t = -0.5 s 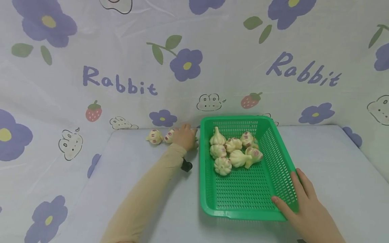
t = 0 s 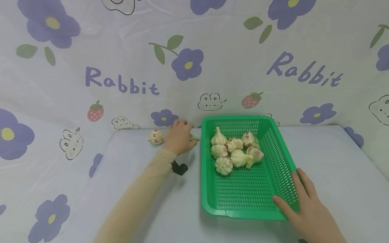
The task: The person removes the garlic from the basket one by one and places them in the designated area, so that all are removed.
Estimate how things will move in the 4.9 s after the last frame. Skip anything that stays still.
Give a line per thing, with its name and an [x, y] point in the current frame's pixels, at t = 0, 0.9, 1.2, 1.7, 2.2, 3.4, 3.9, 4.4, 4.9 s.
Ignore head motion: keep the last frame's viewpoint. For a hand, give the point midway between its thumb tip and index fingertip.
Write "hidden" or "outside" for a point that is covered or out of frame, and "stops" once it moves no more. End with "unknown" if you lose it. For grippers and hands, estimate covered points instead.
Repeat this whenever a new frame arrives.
left hand: [198, 132] [218, 136] [231, 140] [242, 146] [238, 154] [233, 157] [236, 155] [239, 153] [234, 148]

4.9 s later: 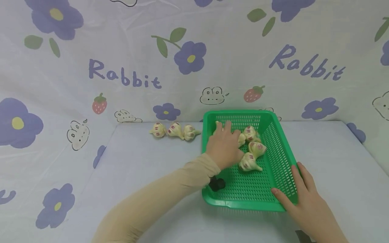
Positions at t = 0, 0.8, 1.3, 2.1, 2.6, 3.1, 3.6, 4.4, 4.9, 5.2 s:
round white garlic bulb: hidden [219, 146] [197, 144] [168, 141] [156, 142] [154, 142] [154, 145] [156, 148] stops
left hand: [236, 141] [225, 138] [209, 139] [177, 141] [168, 141] [166, 142] [166, 143] stops

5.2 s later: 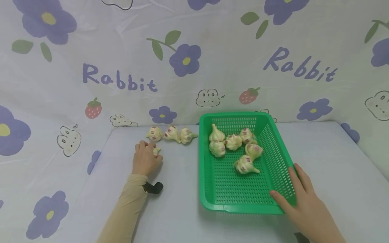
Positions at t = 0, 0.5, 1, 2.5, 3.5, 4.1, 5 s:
left hand: [164, 149] [165, 148] [164, 148] [181, 133] [244, 129] [259, 146] [258, 165]

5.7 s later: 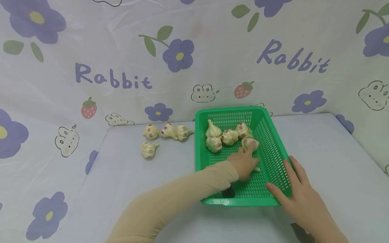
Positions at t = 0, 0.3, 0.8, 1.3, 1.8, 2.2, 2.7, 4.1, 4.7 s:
long-stemmed white garlic bulb: [248, 167] [247, 167] [248, 163] [247, 156] [246, 150] [242, 146] [228, 144] [170, 143] [168, 145]
left hand: [252, 163] [251, 165] [251, 161] [249, 152] [248, 146] [244, 144] [228, 143] [176, 142] [177, 144]

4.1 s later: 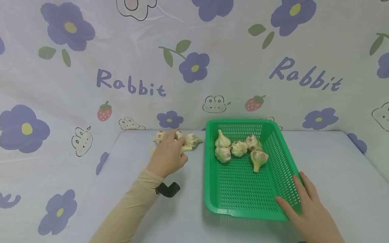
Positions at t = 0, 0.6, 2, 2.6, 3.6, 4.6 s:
left hand: [186, 149] [186, 150] [187, 150] [186, 151] [190, 149] [219, 151]

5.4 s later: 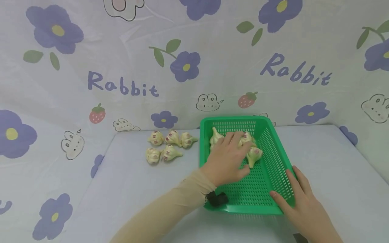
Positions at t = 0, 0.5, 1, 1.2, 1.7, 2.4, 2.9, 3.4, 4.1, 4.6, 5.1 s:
left hand: [247, 151] [259, 147] [263, 142] [263, 141] [263, 145] [263, 150] [261, 154] [261, 156] [260, 156] [262, 154] [263, 150]

